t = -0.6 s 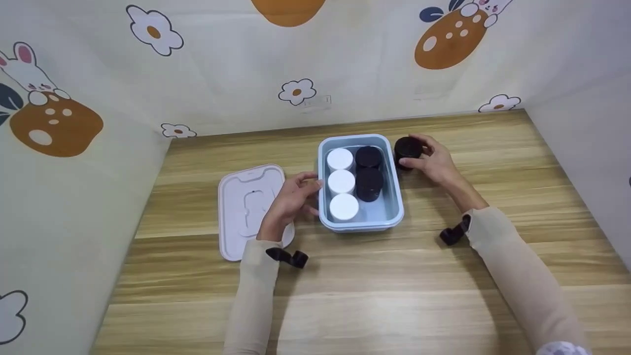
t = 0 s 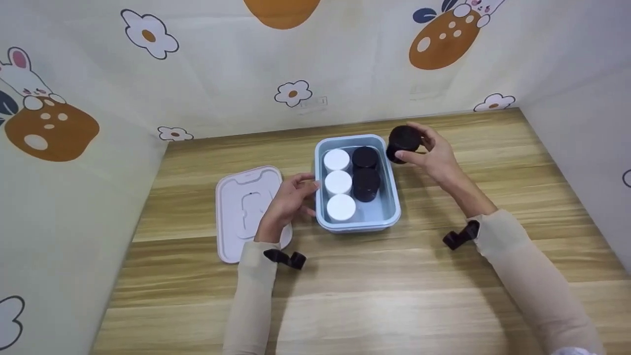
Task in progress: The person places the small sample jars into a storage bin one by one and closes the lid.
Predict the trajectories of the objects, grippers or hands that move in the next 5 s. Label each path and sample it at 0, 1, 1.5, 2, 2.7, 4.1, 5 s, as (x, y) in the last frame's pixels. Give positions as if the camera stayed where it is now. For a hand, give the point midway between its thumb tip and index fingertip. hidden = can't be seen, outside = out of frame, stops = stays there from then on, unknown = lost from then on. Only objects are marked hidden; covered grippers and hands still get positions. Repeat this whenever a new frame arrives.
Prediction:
small black jar: (403, 143) (374, 185) (371, 200) (370, 205) hidden (374, 207) (374, 207)
white plastic bin lid: (251, 213) (251, 213) (251, 213) (251, 213) (251, 213) (264, 203) (281, 166)
left hand: (315, 182) (315, 183) (316, 182) (315, 182) (262, 193) (221, 195) (259, 190)
right hand: (398, 142) (367, 184) (364, 203) (363, 207) (319, 203) (238, 228) (309, 167)

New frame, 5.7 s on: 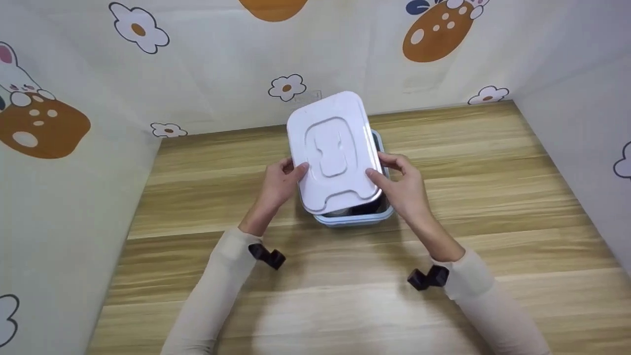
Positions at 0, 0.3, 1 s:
white plastic bin lid: (333, 152) (345, 161) (349, 174)
left hand: (298, 163) (311, 167) (313, 170)
right hand: (368, 166) (379, 175) (379, 179)

